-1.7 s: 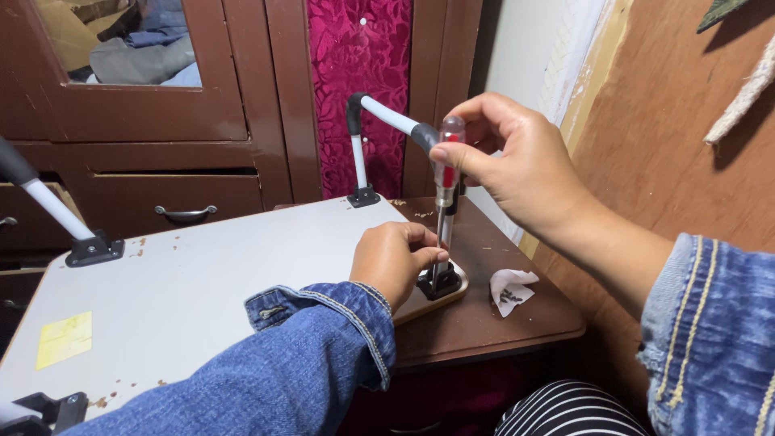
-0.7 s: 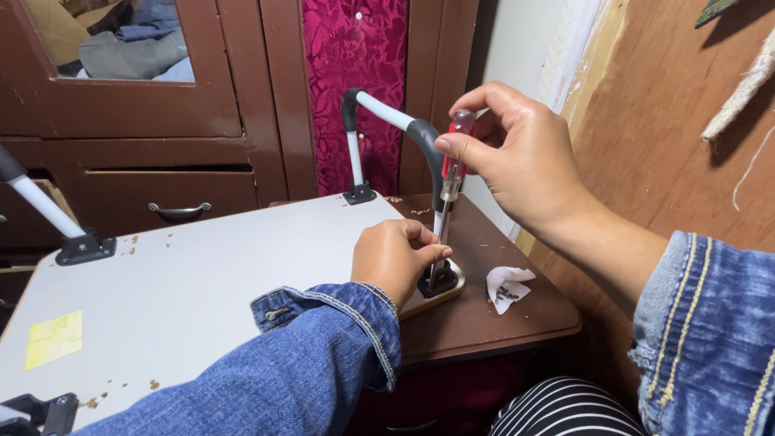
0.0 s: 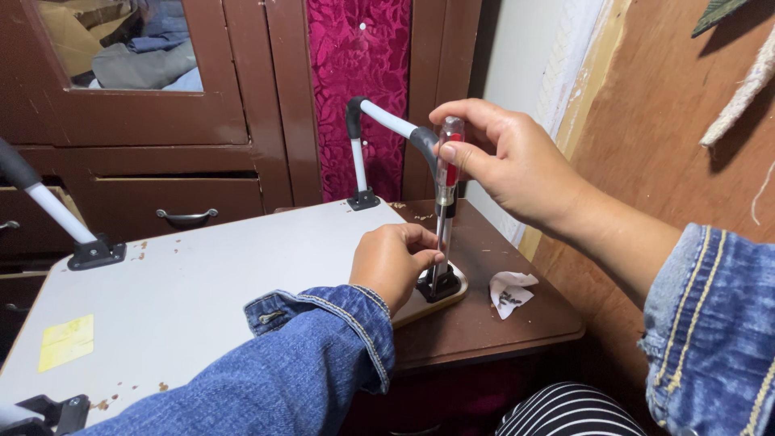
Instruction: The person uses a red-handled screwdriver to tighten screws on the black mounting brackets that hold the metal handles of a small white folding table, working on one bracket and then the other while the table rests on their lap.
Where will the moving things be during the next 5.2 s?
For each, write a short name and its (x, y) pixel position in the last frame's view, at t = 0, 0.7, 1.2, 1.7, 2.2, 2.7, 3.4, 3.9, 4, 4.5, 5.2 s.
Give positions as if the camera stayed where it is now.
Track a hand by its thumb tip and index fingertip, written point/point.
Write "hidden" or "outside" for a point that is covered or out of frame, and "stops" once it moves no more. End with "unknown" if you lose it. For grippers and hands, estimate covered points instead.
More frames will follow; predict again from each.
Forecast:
right hand: (439, 150)/(425, 125) (444, 153)/(433, 136) (444, 151)/(441, 117) (454, 138)/(458, 124) (450, 142)/(437, 124) (442, 143)/(437, 126) (439, 149)/(443, 125) (449, 144)/(430, 126) (449, 144)/(432, 123) (439, 151)/(428, 125) (436, 138)/(443, 126)

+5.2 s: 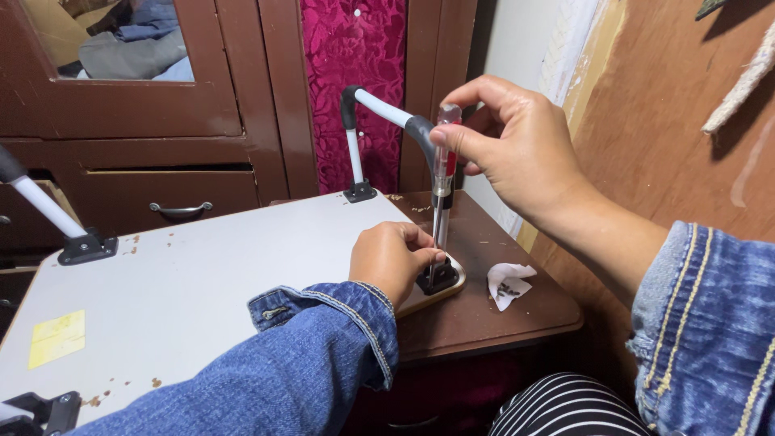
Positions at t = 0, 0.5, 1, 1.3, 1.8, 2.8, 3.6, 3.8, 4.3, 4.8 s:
right hand: (436, 131)/(442, 119) (437, 138)/(435, 124) (437, 144)/(423, 133) (434, 140)/(422, 116) (439, 138)/(422, 117) (447, 136)/(428, 111) (439, 134)/(456, 116) (439, 136)/(440, 116) (439, 142)/(440, 109) (448, 130)/(429, 102)

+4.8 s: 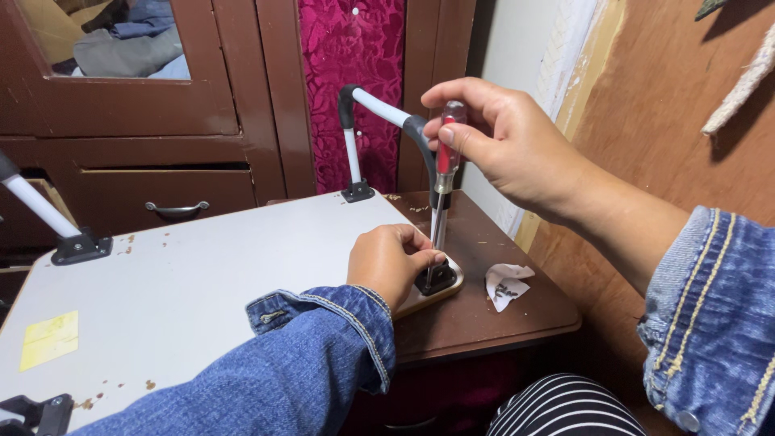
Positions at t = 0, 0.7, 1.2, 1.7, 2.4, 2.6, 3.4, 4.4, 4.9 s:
right hand: (442, 132)/(424, 103) (433, 138)/(441, 108) (448, 133)/(428, 106) (435, 138)/(437, 111) (433, 144)/(440, 111) (438, 139)/(455, 104) (440, 141)/(435, 109) (435, 147)/(435, 99) (444, 138)/(441, 107)

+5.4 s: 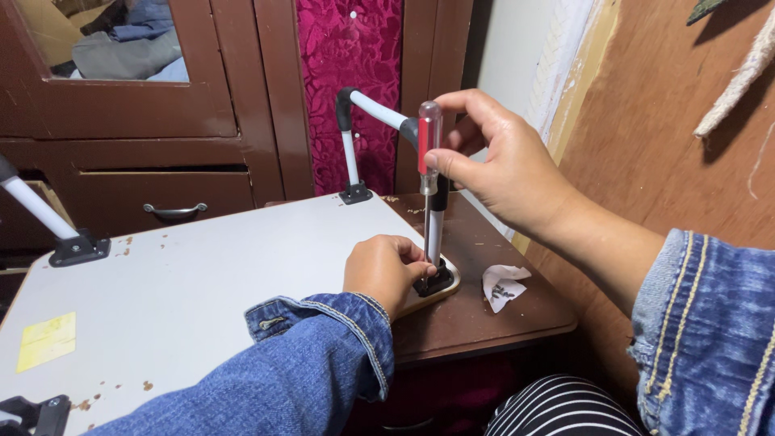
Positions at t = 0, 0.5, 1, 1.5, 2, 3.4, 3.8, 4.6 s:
red-handled screwdriver: (429, 184) (435, 183) (430, 180) (433, 181) (431, 181) (441, 181) (444, 176) (444, 169)
left hand: (431, 270)/(424, 268) (435, 268)/(423, 268) (431, 268)/(428, 267) (432, 268)/(423, 269) (431, 270)/(424, 268) (419, 280)/(422, 269) (420, 290)/(417, 277) (418, 280)/(408, 278)
right hand: (426, 158)/(426, 114) (431, 150)/(432, 112) (431, 151)/(424, 98) (423, 145)/(426, 106) (425, 148)/(418, 101) (443, 144)/(433, 100) (448, 138)/(437, 89) (454, 123)/(451, 72)

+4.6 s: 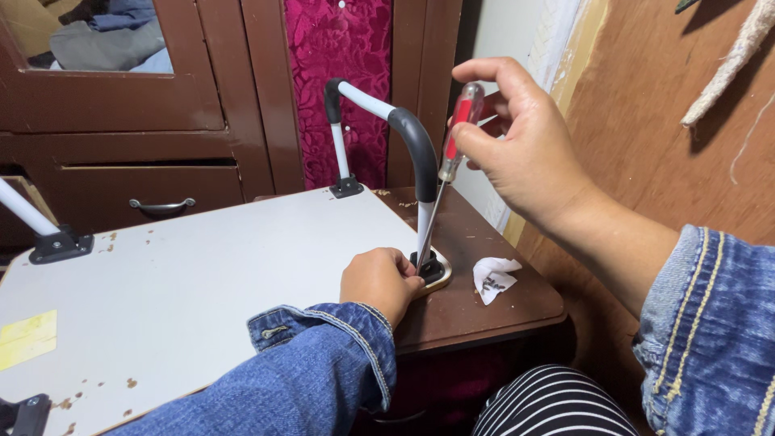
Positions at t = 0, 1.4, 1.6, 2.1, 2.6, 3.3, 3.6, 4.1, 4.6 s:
red-handled screwdriver: (447, 173) (532, 185) (536, 190) (539, 197) (508, 232) (482, 240) (480, 241) (478, 235) (477, 232)
small screw: hidden (417, 272) (419, 272) (424, 257) hidden hidden hidden (444, 265) (447, 270)
left hand: (419, 284)/(409, 282) (416, 276)/(415, 271) (417, 272)/(417, 269) (420, 264)/(422, 263) (433, 270)/(437, 267) (438, 273)/(441, 271) (441, 273)/(443, 271) (440, 272)/(441, 268) (440, 270)/(440, 265)
right hand: (457, 128)/(455, 77) (564, 136)/(568, 149) (567, 140)/(574, 154) (570, 152)/(576, 165) (529, 189)/(532, 202) (498, 201)/(503, 214) (498, 202)/(501, 215) (472, 253)/(470, 260) (454, 272)/(450, 275)

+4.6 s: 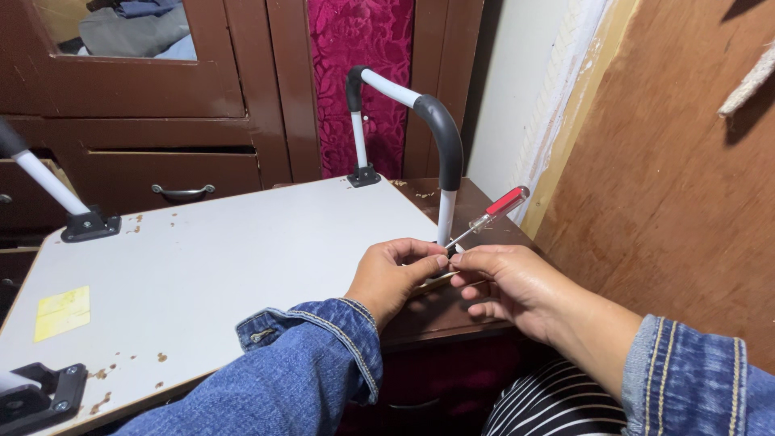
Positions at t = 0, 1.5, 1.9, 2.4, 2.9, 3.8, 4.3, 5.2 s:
red-handled screwdriver: (480, 223) (484, 229) (484, 229) (484, 229) (513, 211) (552, 182) (530, 188) (526, 129)
left hand: (442, 260)/(443, 256) (445, 262)/(448, 260) (444, 263)/(446, 261) (442, 264)/(445, 262) (431, 258)/(434, 258) (417, 308)/(403, 283) (422, 320)/(401, 282) (404, 332)/(396, 300)
right hand: (457, 263)/(452, 266) (516, 263)/(524, 270) (516, 263)/(522, 273) (517, 224)/(507, 223) (541, 176)/(542, 187) (589, 139)/(592, 148) (561, 143)/(566, 152) (547, 73)/(568, 72)

